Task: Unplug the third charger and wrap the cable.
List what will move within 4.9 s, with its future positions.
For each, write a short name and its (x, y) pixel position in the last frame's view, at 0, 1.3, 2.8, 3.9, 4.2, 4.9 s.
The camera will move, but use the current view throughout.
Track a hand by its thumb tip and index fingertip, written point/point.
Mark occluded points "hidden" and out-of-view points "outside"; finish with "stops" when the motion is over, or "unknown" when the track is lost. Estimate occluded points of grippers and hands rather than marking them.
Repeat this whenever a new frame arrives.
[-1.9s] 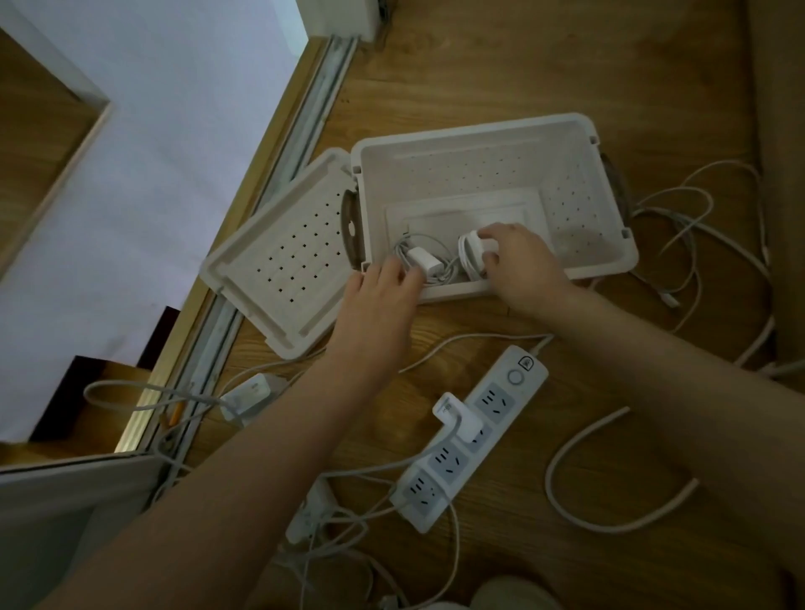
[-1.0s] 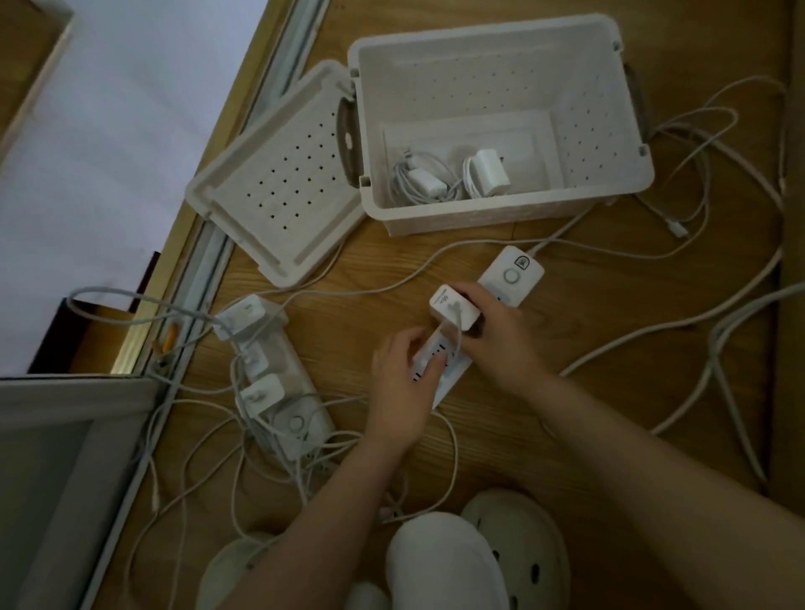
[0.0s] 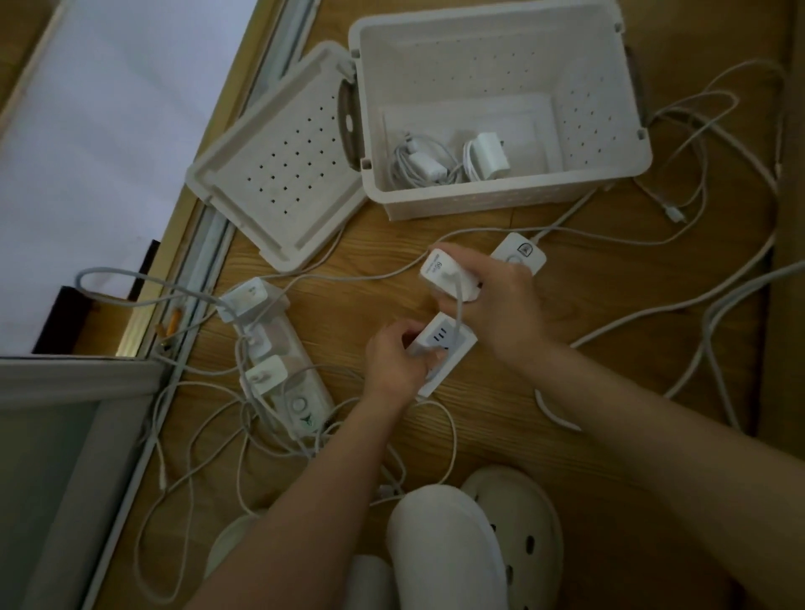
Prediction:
large white charger with long grey cable: (450, 275) (255, 117) hidden hidden hidden hidden
left hand: (444, 348)/(432, 328) (237, 111)/(298, 119) unknown
right hand: (431, 297)/(430, 246) (312, 209)/(316, 274) unknown

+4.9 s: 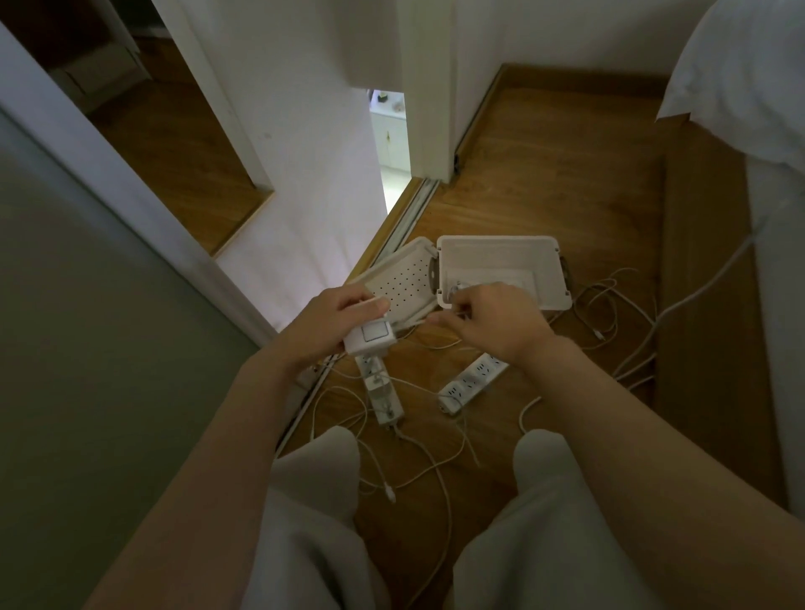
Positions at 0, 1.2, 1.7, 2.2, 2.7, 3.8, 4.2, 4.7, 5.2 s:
large white charger with long grey cable: (369, 332) (368, 270) (384, 301) (376, 344) (358, 301) (343, 283) (354, 280) (350, 278) (364, 280)
left hand: (385, 297)/(386, 313) (357, 261)/(384, 257) (375, 263)/(405, 285) (397, 326)/(376, 323) (369, 295)/(350, 278) (324, 272)/(357, 283) (326, 268)/(364, 282) (329, 269)/(364, 278) (340, 265)/(372, 279)
right hand: (424, 311)/(459, 327) (411, 360)/(381, 342) (443, 329)/(429, 337) (438, 307)/(432, 308) (418, 297)/(430, 308) (368, 345)/(377, 326) (398, 327)/(400, 327) (403, 326)/(404, 357) (468, 320)/(450, 335)

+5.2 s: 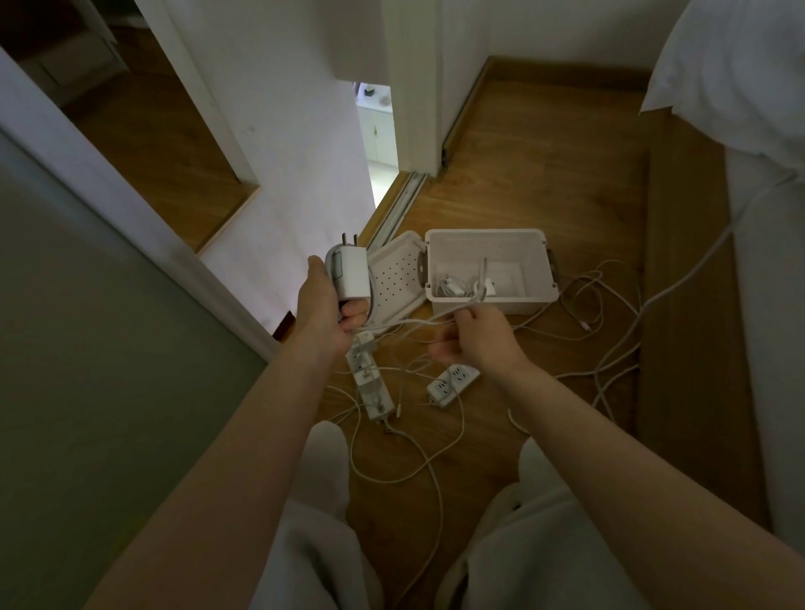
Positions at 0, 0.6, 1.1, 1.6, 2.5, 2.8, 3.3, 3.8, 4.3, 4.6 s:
large white charger with long grey cable: (351, 273) (383, 281) (384, 299) (366, 307) (349, 330) (398, 307) (391, 336) (392, 349) (394, 306) (386, 294)
left hand: (327, 258)/(359, 272) (356, 258)/(397, 279) (377, 260)/(406, 297) (363, 266)/(387, 304) (362, 282)/(364, 316) (380, 256)/(396, 280) (409, 283)/(433, 310) (418, 336)/(417, 323) (407, 302)/(393, 282) (369, 274)/(371, 280)
right hand: (456, 311)/(439, 327) (390, 370)/(386, 332) (411, 349)/(415, 351) (394, 358)/(412, 379) (443, 313)/(456, 333) (370, 380)/(375, 333) (414, 355)/(417, 363) (423, 322)/(446, 342) (424, 320)/(423, 356) (394, 365)/(396, 386)

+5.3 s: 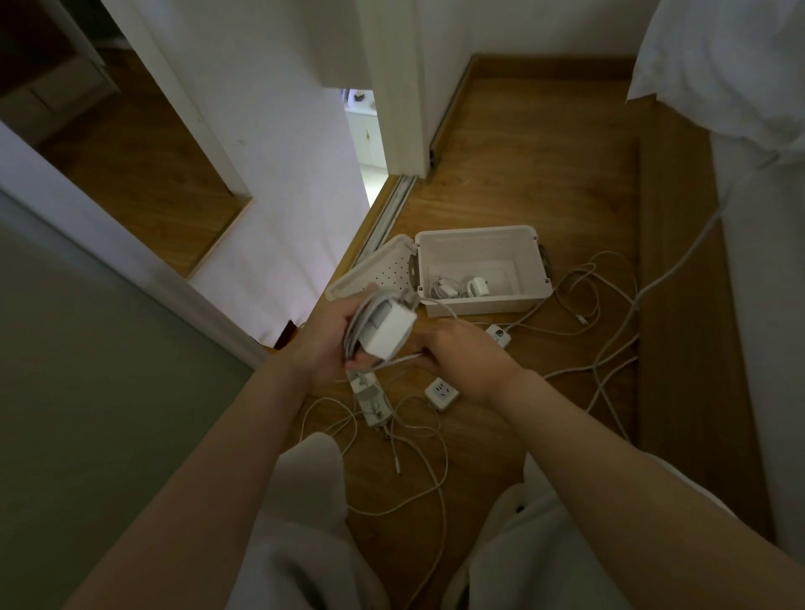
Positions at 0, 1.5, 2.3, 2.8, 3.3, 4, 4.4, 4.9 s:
large white charger with long grey cable: (384, 327) (384, 326) (367, 335) (377, 334) (368, 330) (355, 330) (354, 284) (288, 274)
left hand: (380, 287)/(404, 315) (397, 320)/(386, 301) (368, 322)/(367, 316) (391, 318)/(391, 317) (382, 316)/(380, 305) (352, 310)/(349, 310) (340, 273)/(366, 278) (295, 266)/(322, 263)
right hand: (407, 353)/(412, 358) (412, 317)/(410, 310) (429, 320)/(424, 320) (432, 342)/(413, 273) (401, 318)/(412, 321) (391, 341)/(394, 360) (368, 366)/(368, 384) (408, 333)/(396, 316)

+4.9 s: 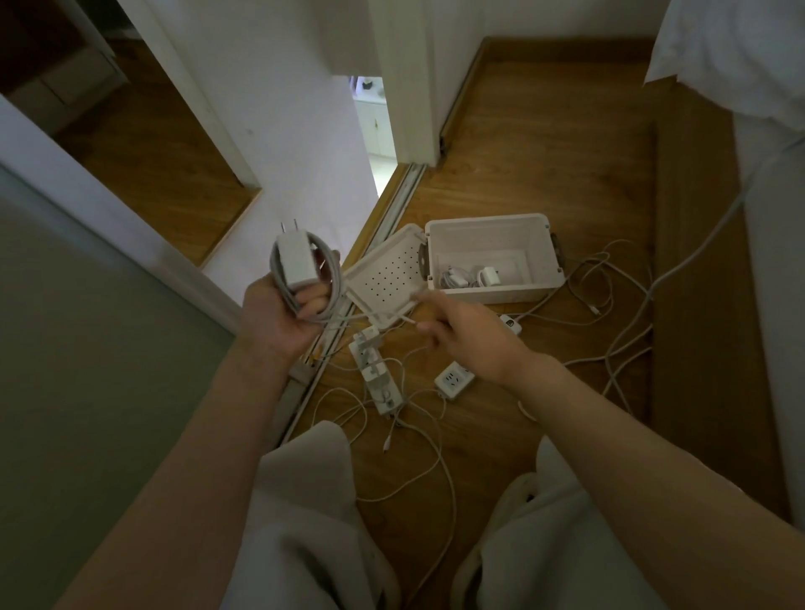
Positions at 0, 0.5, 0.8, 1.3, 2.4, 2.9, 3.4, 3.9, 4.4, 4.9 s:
large white charger with long grey cable: (299, 262) (349, 326) (319, 315) (344, 330) (365, 293) (390, 306) (399, 306) (344, 271) (339, 277) (338, 292)
left hand: (306, 253)/(332, 250) (348, 279)/(373, 314) (323, 265)/(340, 304) (354, 283)/(363, 319) (343, 260)/(379, 273) (357, 282)/(396, 289) (390, 275)/(401, 277) (339, 255)/(346, 253) (341, 260)/(348, 259) (349, 275)/(338, 263)
right hand: (418, 320)/(406, 304) (412, 318)/(427, 326) (396, 302)/(435, 319) (407, 296)/(434, 321) (367, 355)/(369, 333) (365, 325)/(388, 302) (380, 325)/(394, 310) (400, 365)/(399, 374) (420, 280)/(415, 286) (430, 327)/(468, 337)

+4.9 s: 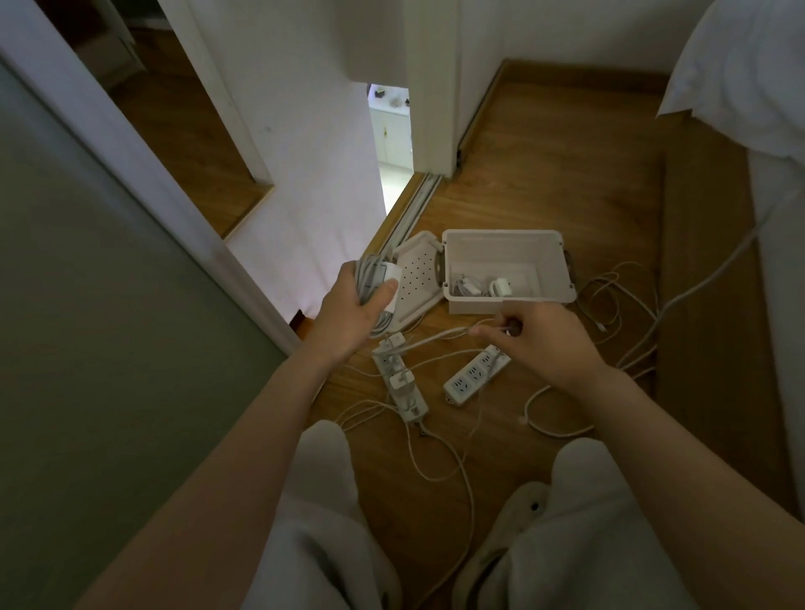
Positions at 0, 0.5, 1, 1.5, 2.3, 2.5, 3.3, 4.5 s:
large white charger with long grey cable: (380, 288) (398, 294) (455, 345) (462, 341) (462, 328) (448, 318) (409, 283) (430, 328)
left hand: (392, 273)/(379, 261) (408, 277)/(406, 267) (472, 369)/(472, 307) (471, 354)/(464, 290) (469, 307)/(482, 321) (474, 327)/(458, 314) (415, 271)/(431, 271) (446, 323)/(450, 326)
right hand: (467, 328)/(502, 340) (493, 327)/(515, 347) (507, 321)/(530, 341) (501, 322)/(504, 342) (454, 360)/(450, 369) (451, 381)/(436, 360) (481, 317)/(482, 329) (499, 342)/(509, 358)

